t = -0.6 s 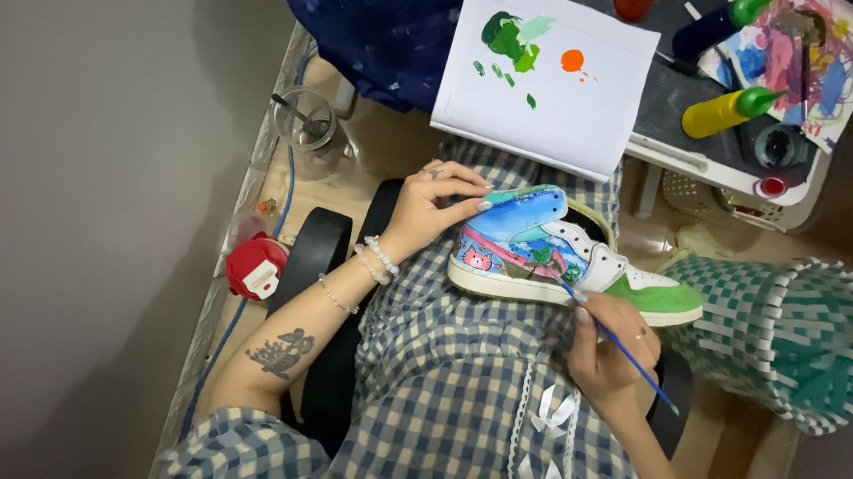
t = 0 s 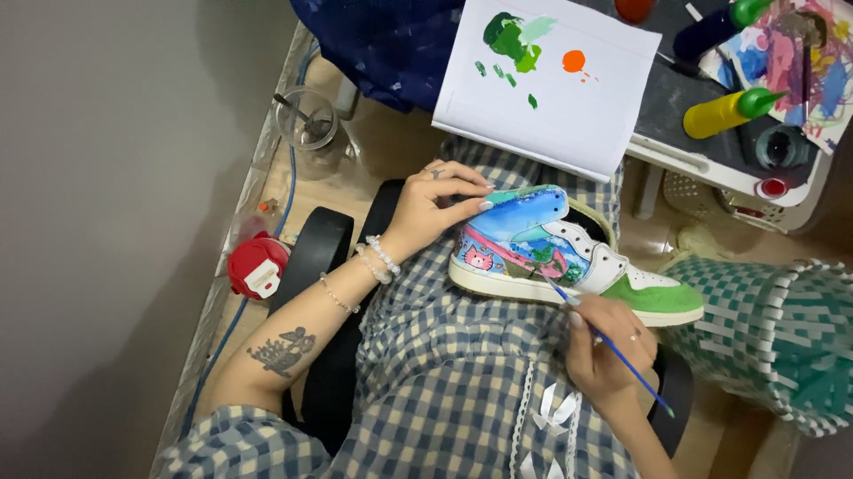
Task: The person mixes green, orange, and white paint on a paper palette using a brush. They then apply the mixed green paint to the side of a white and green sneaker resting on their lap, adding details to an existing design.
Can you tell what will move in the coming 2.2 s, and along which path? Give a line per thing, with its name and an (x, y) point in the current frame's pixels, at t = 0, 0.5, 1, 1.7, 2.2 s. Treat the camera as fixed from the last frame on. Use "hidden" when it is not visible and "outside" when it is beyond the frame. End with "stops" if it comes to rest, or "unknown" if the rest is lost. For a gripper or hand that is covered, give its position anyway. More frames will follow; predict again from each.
blue paintbrush: (606, 341) (607, 348) (596, 339) (621, 353) (607, 343)

